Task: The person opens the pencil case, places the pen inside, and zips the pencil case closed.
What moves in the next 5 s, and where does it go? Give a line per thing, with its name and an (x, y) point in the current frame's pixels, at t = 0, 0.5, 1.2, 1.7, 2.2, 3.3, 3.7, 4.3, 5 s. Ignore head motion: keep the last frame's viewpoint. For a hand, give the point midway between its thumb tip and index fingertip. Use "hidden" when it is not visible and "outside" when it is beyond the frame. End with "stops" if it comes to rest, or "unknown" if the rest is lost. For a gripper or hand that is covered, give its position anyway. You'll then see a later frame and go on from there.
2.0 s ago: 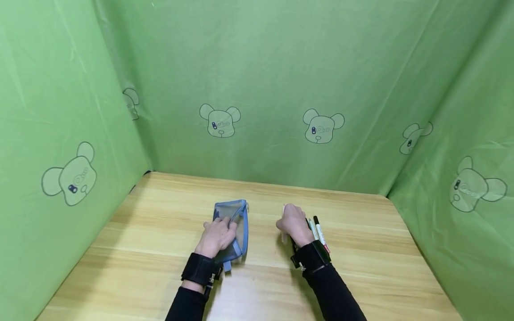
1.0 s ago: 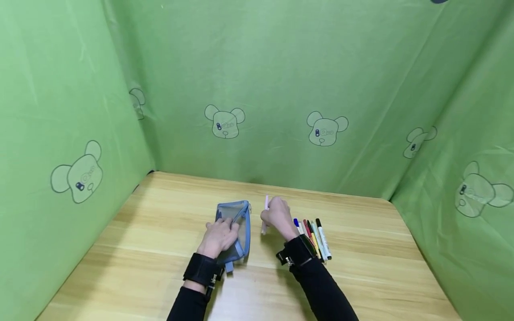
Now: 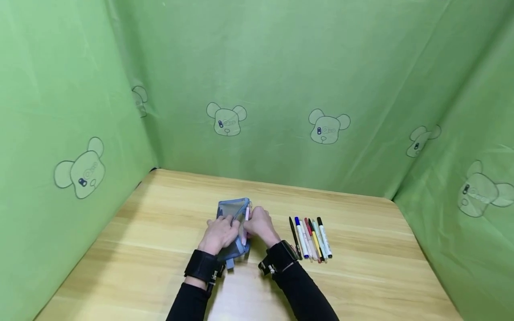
pale pinkish-white pen: (246, 225) (241, 227) (236, 228) (235, 229) hidden hidden hidden hidden hidden
right hand: (250, 228) (247, 229) (244, 226) (240, 226) (238, 225) (233, 229) (231, 231) (236, 232) (240, 230)

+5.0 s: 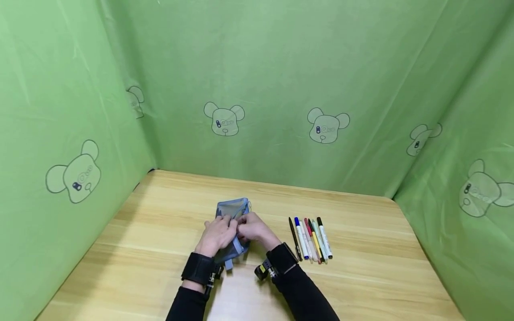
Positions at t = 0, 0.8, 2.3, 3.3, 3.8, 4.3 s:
right hand: (240, 231) (261, 209) (302, 228) (301, 234) stops

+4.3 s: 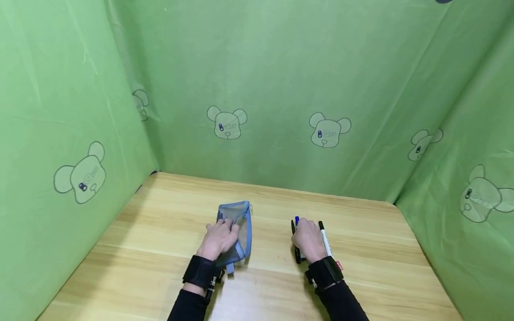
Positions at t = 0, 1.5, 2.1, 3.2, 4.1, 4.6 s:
white marker with blue cap: (300, 237) (275, 214) (262, 216) (247, 222) (242, 221) (240, 223)
right hand: (302, 235) (277, 214) (264, 216) (251, 223) (246, 227) (244, 225)

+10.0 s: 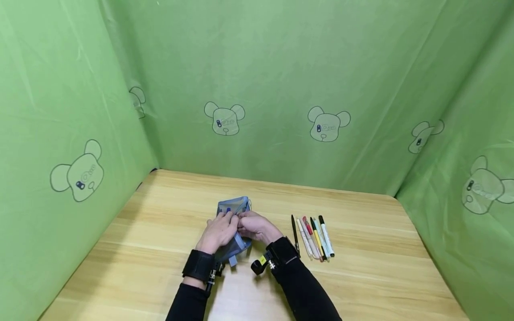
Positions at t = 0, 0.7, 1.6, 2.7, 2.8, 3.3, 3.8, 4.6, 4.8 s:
right hand: (234, 225) (235, 225) (233, 227) (237, 223) (238, 223) (243, 217) (255, 206) (282, 203) (287, 207)

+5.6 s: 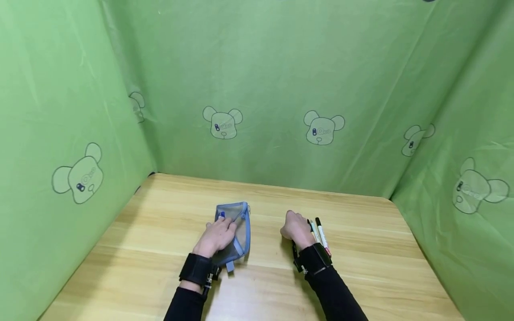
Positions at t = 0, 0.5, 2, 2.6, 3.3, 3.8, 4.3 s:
slim black pen: (293, 238) (290, 238) (285, 226) (277, 221) (258, 213) (248, 218) (242, 221)
right hand: (290, 227) (289, 231) (285, 213) (279, 209) (264, 202) (253, 206) (247, 212)

